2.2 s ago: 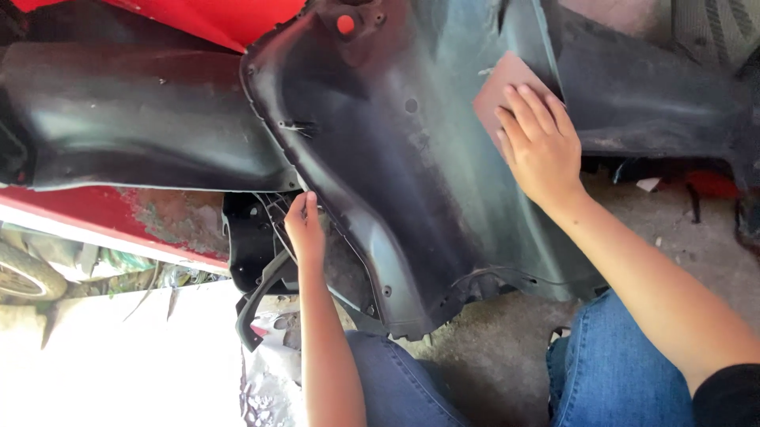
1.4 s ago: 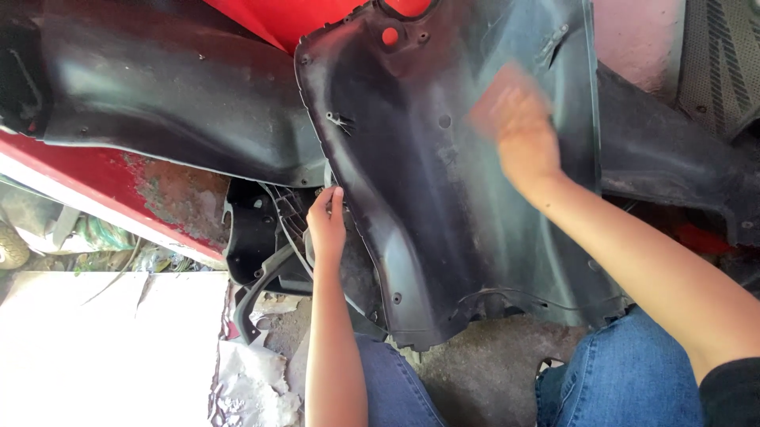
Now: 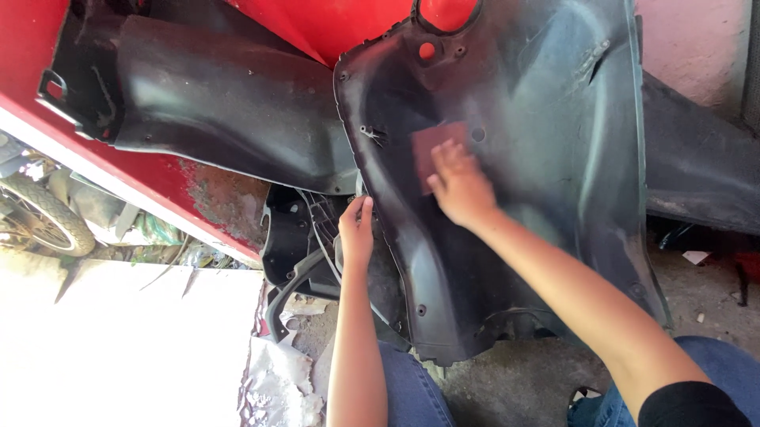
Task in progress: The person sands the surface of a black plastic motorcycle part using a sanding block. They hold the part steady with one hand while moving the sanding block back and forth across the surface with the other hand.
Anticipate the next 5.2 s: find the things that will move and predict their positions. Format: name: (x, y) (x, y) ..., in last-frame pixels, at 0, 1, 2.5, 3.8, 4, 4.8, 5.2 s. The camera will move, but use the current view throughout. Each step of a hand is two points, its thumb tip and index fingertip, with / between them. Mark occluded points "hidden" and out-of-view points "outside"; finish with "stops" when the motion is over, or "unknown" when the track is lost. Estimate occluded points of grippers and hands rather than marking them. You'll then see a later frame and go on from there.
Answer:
reddish-brown sandpaper: (442, 155) (408, 193) (458, 211) (435, 227) (448, 201) (404, 182) (416, 193)
left hand: (369, 200)/(372, 199) (370, 201)/(374, 201) (370, 199)/(374, 200) (373, 199)/(377, 201) (373, 199)/(377, 202) (375, 200)/(386, 206) (377, 199)/(388, 204)
right hand: (433, 179)/(438, 146) (404, 213)/(411, 176) (437, 242)/(466, 200) (432, 250)/(437, 216) (431, 226)/(442, 188) (395, 204)/(397, 177) (404, 216)/(401, 192)

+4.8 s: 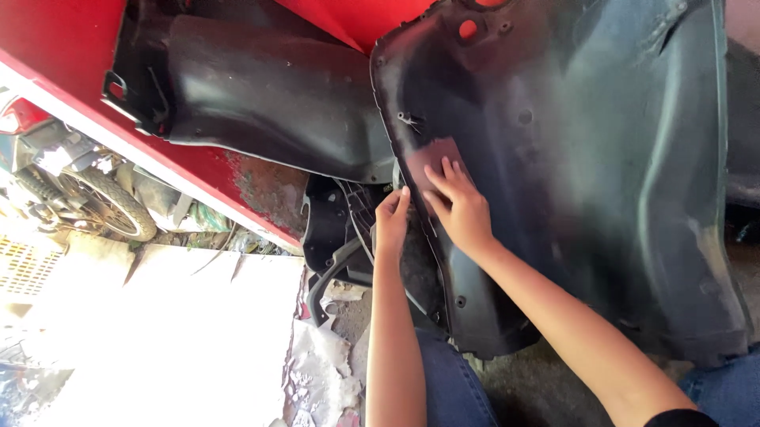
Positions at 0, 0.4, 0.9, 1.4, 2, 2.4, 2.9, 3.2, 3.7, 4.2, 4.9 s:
reddish-brown sandpaper: (437, 171) (449, 182) (457, 203) (448, 189) (452, 196) (449, 195) (443, 197) (426, 166) (435, 180) (430, 172) (451, 219)
left hand: (406, 189)/(418, 196) (408, 188)/(419, 194) (407, 187)/(416, 190) (406, 185)/(415, 189) (408, 184)/(418, 190) (406, 182)/(416, 188) (404, 183)/(413, 183) (403, 181)/(412, 180) stops
right hand: (428, 194)/(429, 166) (437, 207)/(434, 182) (443, 225)/(437, 198) (431, 211)/(429, 185) (439, 222)/(435, 195) (432, 215)/(429, 185) (431, 215)/(428, 186) (414, 187)/(409, 155) (422, 200)/(425, 168) (416, 194)/(417, 163) (438, 234)/(433, 206)

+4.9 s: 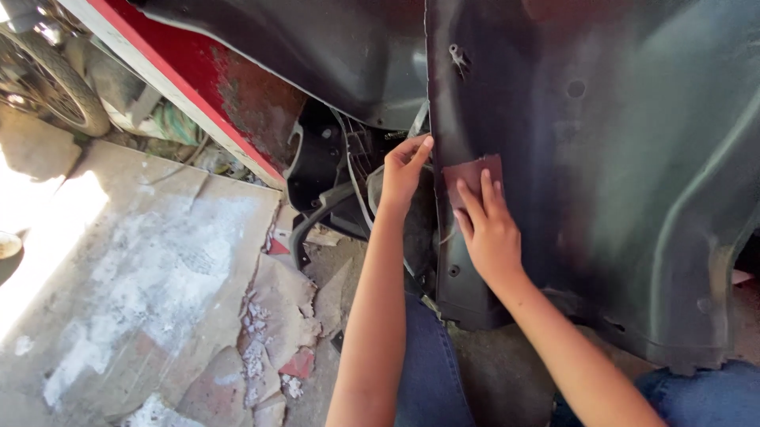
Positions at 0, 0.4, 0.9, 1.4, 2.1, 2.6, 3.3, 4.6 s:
reddish-brown sandpaper: (474, 190) (479, 205) (484, 221) (490, 245) (487, 217) (488, 218) (488, 263) (489, 261)
right hand: (454, 204)/(458, 172) (460, 225)/(468, 195) (464, 236)/(473, 209) (468, 259)/(480, 230) (465, 231)/(479, 203) (465, 233)/(480, 204) (467, 276)/(480, 247) (468, 276)/(481, 249)

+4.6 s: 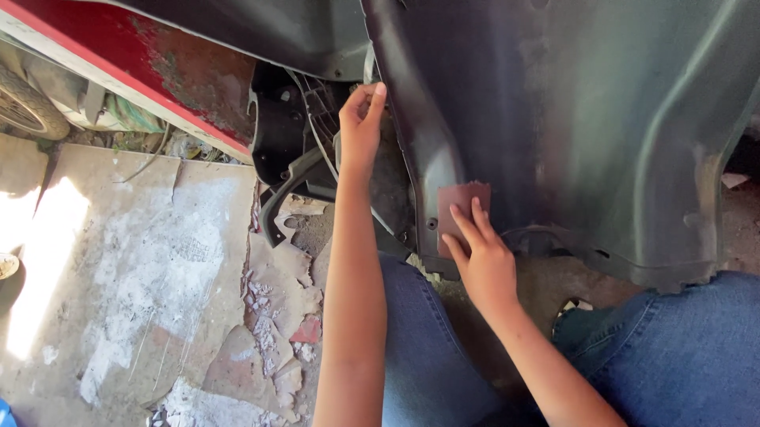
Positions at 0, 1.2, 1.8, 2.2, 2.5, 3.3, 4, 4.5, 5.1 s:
reddish-brown sandpaper: (464, 219) (448, 137) (444, 142) (442, 131) (424, 79) (448, 165) (493, 59) (465, 46) (422, 40)
left hand: (381, 86)/(389, 88) (378, 86)/(386, 90) (382, 92)/(390, 93) (383, 93)/(391, 94) (382, 93)/(390, 93) (380, 92)/(388, 94) (383, 99)/(390, 102) stops
right hand: (444, 238)/(455, 208) (432, 168)/(441, 130) (430, 171)/(439, 133) (425, 154)/(437, 114) (410, 114)/(419, 66) (432, 189)/(442, 152) (465, 77)/(482, 38) (448, 55)/(461, 20) (411, 48)/(415, 11)

